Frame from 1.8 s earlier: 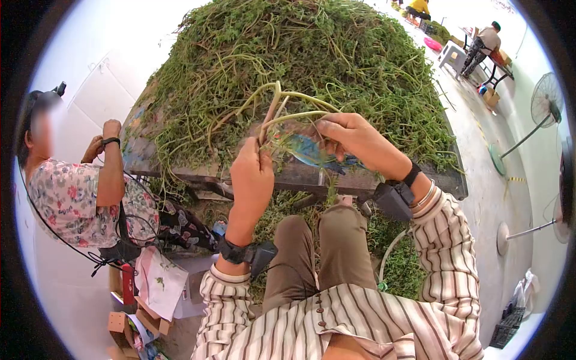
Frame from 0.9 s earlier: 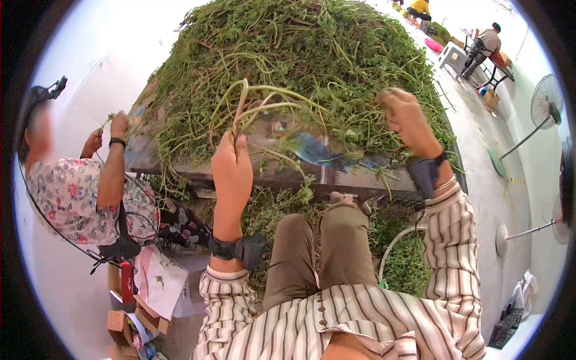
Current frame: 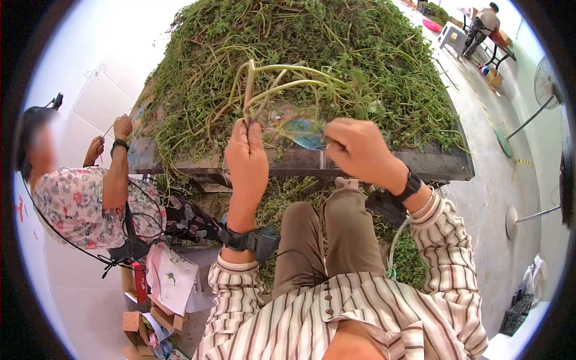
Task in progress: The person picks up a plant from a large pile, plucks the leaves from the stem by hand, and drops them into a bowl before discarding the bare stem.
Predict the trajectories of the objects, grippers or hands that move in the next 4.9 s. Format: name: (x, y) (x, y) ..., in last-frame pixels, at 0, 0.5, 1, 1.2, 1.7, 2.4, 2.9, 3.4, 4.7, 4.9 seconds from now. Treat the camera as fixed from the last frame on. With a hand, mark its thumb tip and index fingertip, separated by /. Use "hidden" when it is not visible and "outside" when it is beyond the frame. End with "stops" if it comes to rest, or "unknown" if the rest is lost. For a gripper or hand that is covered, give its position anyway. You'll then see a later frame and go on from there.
branched plant stem: (250, 101) (282, 96) (254, 87) (258, 86) (263, 96) (263, 102) (274, 108) (317, 119) (296, 109) (296, 110)
left hand: (256, 122)/(253, 121) (285, 117)/(282, 121) (254, 119)/(264, 125) (263, 125)/(274, 132) (268, 133)/(278, 141) (268, 142)/(277, 148) (270, 141)/(279, 147) (310, 147)/(316, 157) (295, 139)/(303, 148) (301, 142)/(306, 151)
right hand: (329, 140)/(333, 141) (367, 97)/(365, 99) (321, 125)/(312, 121) (305, 117)/(296, 111) (303, 139)/(291, 126) (349, 111)/(345, 116) (355, 98)/(356, 102) (381, 84)/(377, 81) (342, 109)/(334, 109) (310, 127)/(310, 111)

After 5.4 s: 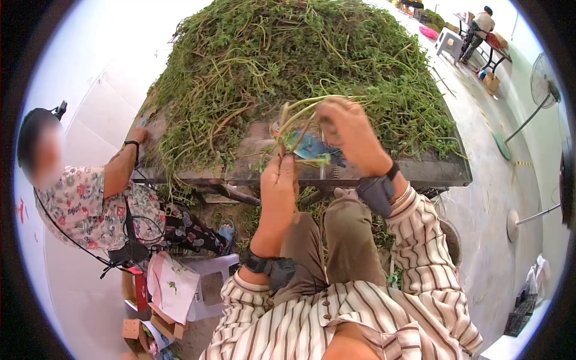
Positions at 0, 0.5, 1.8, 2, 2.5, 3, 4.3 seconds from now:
branched plant stem: (286, 126) (265, 114) (262, 106) (259, 105) (263, 110) (275, 110) (274, 121)
handful of plucked leaves: hidden (376, 138) hidden hidden hidden (365, 101) (338, 128)
left hand: (290, 154)/(295, 160) (267, 152)/(278, 157) (256, 164)/(266, 168) (254, 167)/(264, 171) (258, 168)/(269, 172) unknown
right hand: (323, 111)/(323, 120) (373, 116)/(366, 122) (336, 103)/(332, 89) (336, 97)/(329, 88) (327, 105)/(326, 108) (357, 78)/(356, 84) (323, 107)/(320, 110)

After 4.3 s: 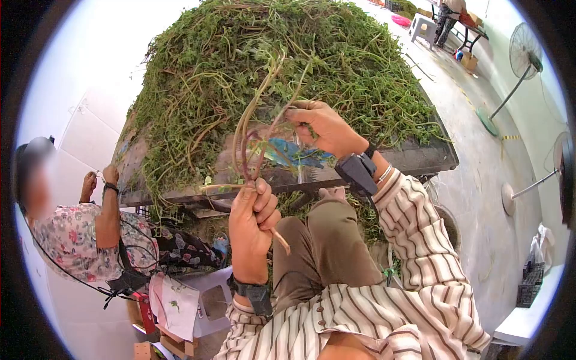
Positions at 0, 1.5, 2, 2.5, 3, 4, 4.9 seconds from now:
branched plant stem: (243, 133) (249, 128) (218, 136) (228, 135) (257, 129) (232, 152) (240, 159)
handful of plucked leaves: (309, 131) (377, 70) (426, 120) (453, 148) (472, 218) hidden hidden
right hand: (291, 112)/(288, 115) (376, 61)/(371, 60) (428, 105)/(421, 101) (467, 142)/(461, 139) (481, 213)/(479, 212) (410, 148)/(399, 148) (290, 97)/(288, 99)

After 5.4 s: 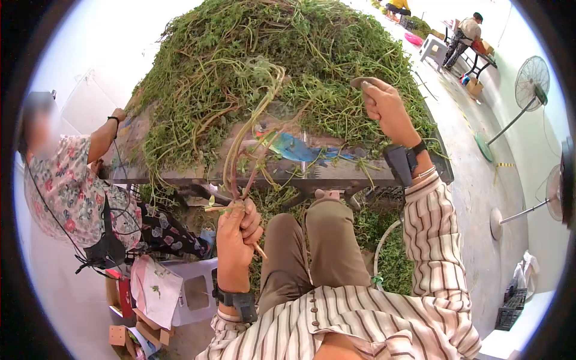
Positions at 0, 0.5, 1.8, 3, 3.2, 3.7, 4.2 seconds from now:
branched plant stem: (239, 146) (246, 144) (276, 143) (301, 152) (269, 149) (260, 143) (273, 140)
left hand: (240, 201)/(247, 210) (244, 203)/(251, 213) (261, 198)/(267, 208) (278, 199)/(281, 210) (254, 200)/(259, 212) (239, 200)/(248, 212) (251, 206)/(255, 215)
right hand: (367, 85)/(355, 83) (343, 113)/(333, 93) (414, 80)/(407, 84) (363, 96)/(362, 91) (399, 74)/(392, 66) (380, 92)/(371, 90) (340, 93)/(336, 96)

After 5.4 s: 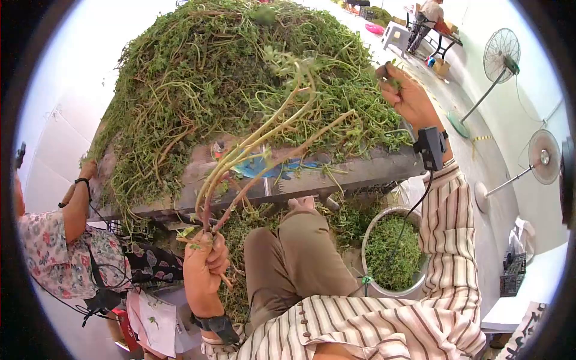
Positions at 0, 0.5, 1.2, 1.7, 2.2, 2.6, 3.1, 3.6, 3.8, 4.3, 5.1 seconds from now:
branched plant stem: (227, 167) (224, 167) (233, 183) (216, 170) (218, 168) (224, 170) (244, 192) (207, 155) (205, 151) (206, 165) (155, 174)
handful of plucked leaves: (392, 81) (401, 77) (412, 73) (404, 95) hidden hidden hidden (439, 186) (439, 206) hidden hidden
left hand: (205, 234)/(211, 244) (204, 233)/(212, 246) (196, 236)/(206, 245) (192, 231)/(201, 243) (193, 230)/(202, 243) (195, 235)/(202, 240) (198, 233)/(204, 234) (188, 230)/(194, 233) (194, 222)/(201, 231) (199, 218)/(210, 228) (168, 219)/(179, 226)
right hand: (391, 69)/(381, 71) (329, 96)/(313, 77) (408, 60)/(406, 66) (404, 79)/(396, 89) (356, 131)/(336, 108) (348, 141)/(345, 136) (397, 97)/(393, 94) (444, 177)/(440, 176) (446, 199)/(442, 198) (423, 207)/(424, 201) (193, 244)/(190, 259)

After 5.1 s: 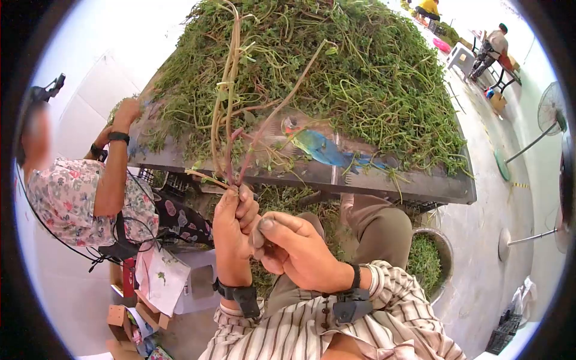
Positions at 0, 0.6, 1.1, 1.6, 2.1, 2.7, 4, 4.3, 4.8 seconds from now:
branched plant stem: (229, 135) (238, 108) (225, 105) (246, 110) (255, 119) (241, 123) (253, 132) (219, 134) (244, 137)
left hand: (232, 187)/(243, 197) (230, 172)/(240, 178) (230, 155)/(241, 166) (250, 161)/(261, 171) (256, 166)/(270, 174) (255, 160)/(261, 169) (260, 176)/(266, 191) (230, 173)/(241, 188) (249, 183)/(259, 200)
right hand: (267, 222)/(259, 239) (280, 111)/(264, 136) (307, 96)/(297, 108) (298, 125)/(298, 108) (290, 148)/(283, 134) (273, 155)/(265, 141) (262, 145)/(259, 149) (267, 135)/(265, 133) (275, 135)/(277, 130)

